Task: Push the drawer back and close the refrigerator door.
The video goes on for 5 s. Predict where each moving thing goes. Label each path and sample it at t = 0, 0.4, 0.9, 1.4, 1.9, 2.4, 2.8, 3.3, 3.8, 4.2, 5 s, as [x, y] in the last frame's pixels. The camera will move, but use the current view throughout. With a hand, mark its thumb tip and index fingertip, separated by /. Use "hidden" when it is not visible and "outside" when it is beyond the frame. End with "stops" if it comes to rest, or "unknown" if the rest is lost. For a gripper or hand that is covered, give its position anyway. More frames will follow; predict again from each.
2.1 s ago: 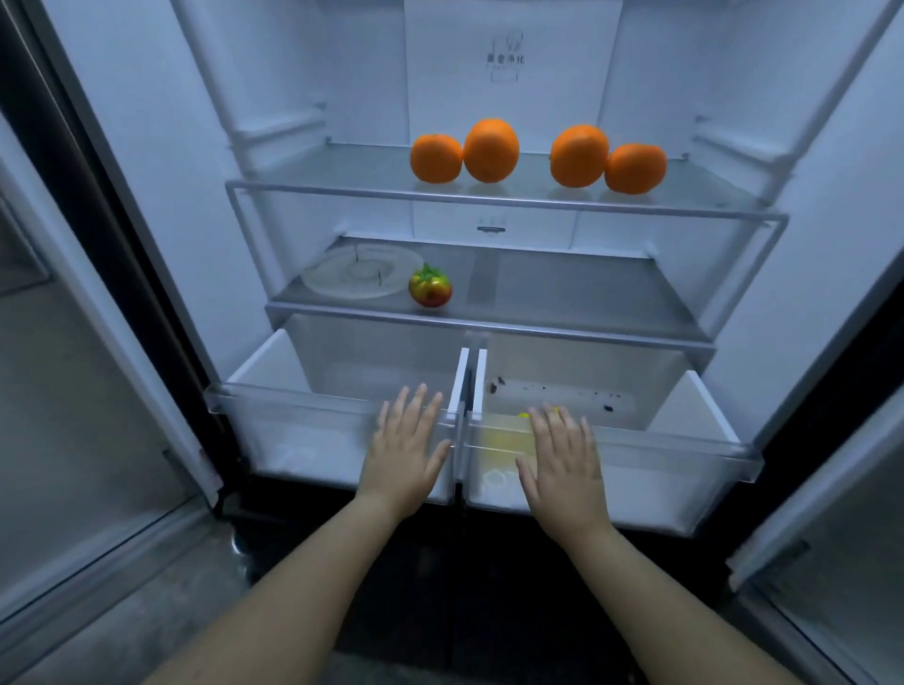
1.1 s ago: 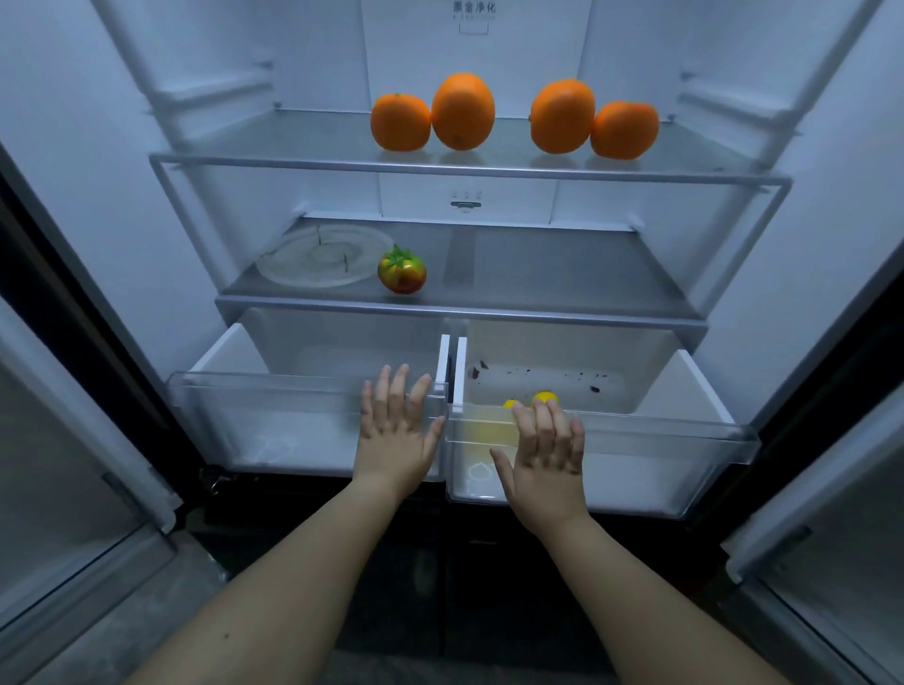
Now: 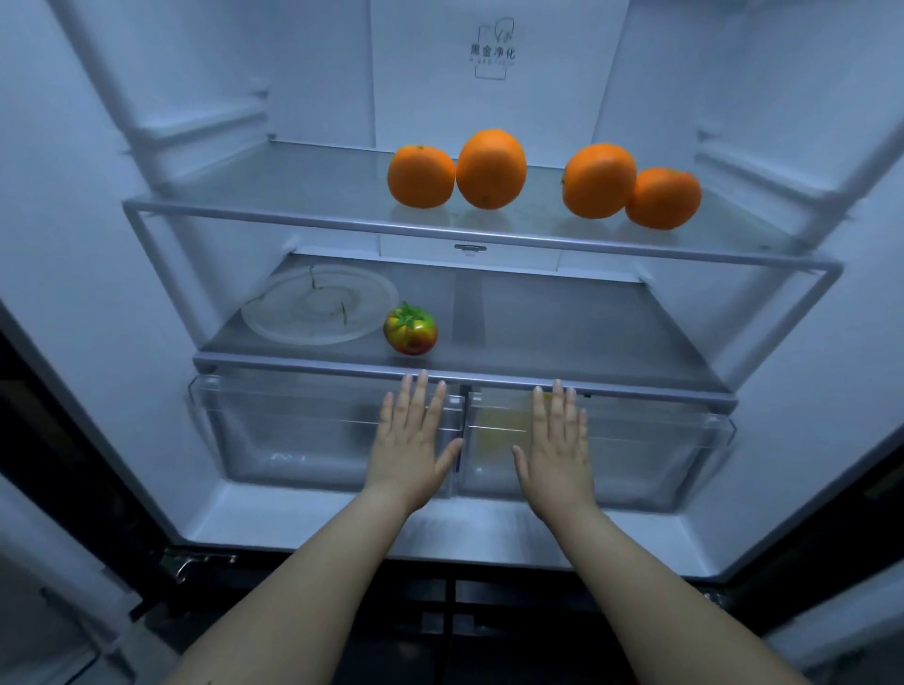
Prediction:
clear plastic fridge drawer: [332, 431] [333, 424] [342, 417] [357, 432] stops
clear plastic fridge drawer with yellow fruit: [593, 449] [587, 446] [583, 434] [582, 469] stops
dark fridge door with cola bottle: [49, 593] [49, 593] [49, 593] [49, 593] [49, 593] [49, 593] [49, 593] outside outside outside outside
left hand: [454, 435]/[432, 381] [440, 446]/[417, 403] [443, 440]/[419, 395] [421, 463]/[406, 410] [330, 633]/[316, 569] outside outside outside outside outside unknown
right hand: [517, 449]/[545, 390] [510, 491]/[530, 422] [516, 489]/[528, 411] [516, 469]/[531, 406] [457, 566]/[469, 498] outside outside outside outside outside outside

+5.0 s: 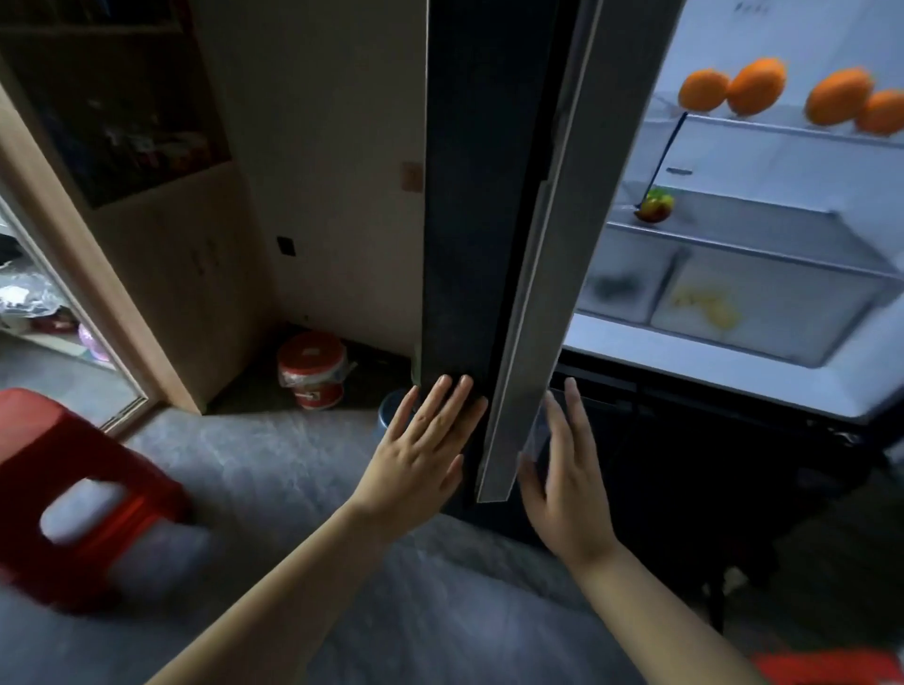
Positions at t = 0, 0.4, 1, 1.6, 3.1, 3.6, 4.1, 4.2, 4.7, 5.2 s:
dark fridge door with cola bottle: [516, 240] [619, 257] [614, 209] [615, 141] [669, 320] stops
left hand: [459, 453]/[476, 393] [511, 446]/[526, 375] [627, 375]/[649, 296] [662, 307]/[686, 234] [854, 421]/[902, 361] outside outside outside outside outside
right hand: [524, 447]/[547, 393] [568, 433]/[597, 377] [652, 377]/[699, 325] [711, 299]/[736, 246] outside outside outside outside outside outside

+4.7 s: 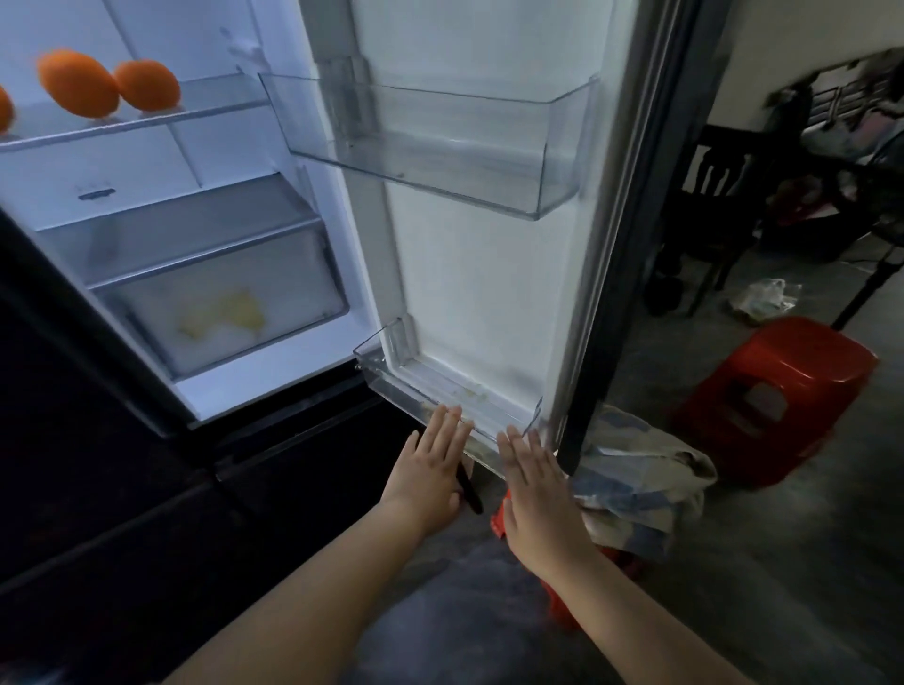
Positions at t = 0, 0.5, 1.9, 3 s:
dark fridge door with clear bins: [494, 226] [454, 262] [182, 146] [148, 88]
left hand: [461, 483]/[465, 412] [380, 508]/[377, 436] [179, 464]/[120, 390] [131, 321]/[57, 265]
right hand: [507, 501]/[503, 435] [507, 503]/[512, 439] [231, 425]/[191, 347] [159, 326]/[124, 262]

